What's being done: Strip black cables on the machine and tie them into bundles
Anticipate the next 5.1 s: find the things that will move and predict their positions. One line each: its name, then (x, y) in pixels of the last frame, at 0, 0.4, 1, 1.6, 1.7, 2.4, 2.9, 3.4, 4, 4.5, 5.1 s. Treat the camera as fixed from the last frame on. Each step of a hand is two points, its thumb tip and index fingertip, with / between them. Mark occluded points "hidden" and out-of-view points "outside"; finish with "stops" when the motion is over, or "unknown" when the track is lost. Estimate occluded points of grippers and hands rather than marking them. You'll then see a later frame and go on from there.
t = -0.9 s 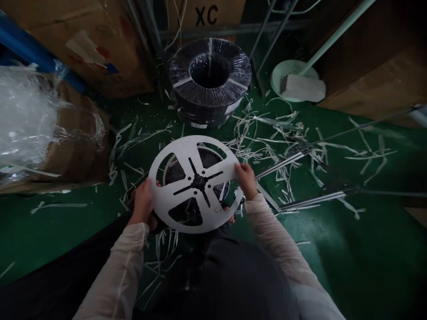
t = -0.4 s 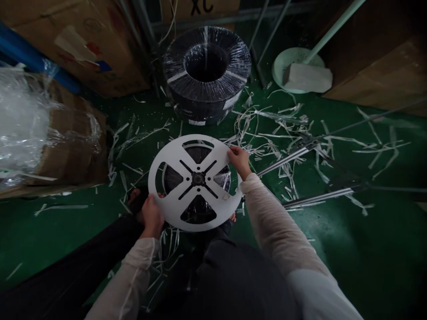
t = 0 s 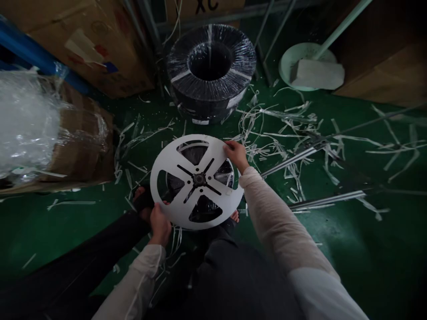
left hand: (157, 203)/(164, 202) (178, 188)/(179, 183) (188, 176)/(183, 185) (184, 166)/(187, 167) (184, 163)/(188, 165) (186, 163)/(192, 167) (165, 177)/(157, 170) (162, 174)/(166, 180) (164, 173)/(165, 173) (187, 179)/(185, 165) (182, 177)/(182, 165)
right hand: (225, 147)/(224, 143) (224, 147)/(223, 143) (228, 149)/(229, 146) (230, 153)/(232, 147) (228, 160)/(230, 157) (212, 168)/(210, 171) (220, 168)/(222, 175) (241, 164)/(236, 172) (237, 164)/(236, 169) (210, 174)/(211, 162) (248, 181)/(247, 175)

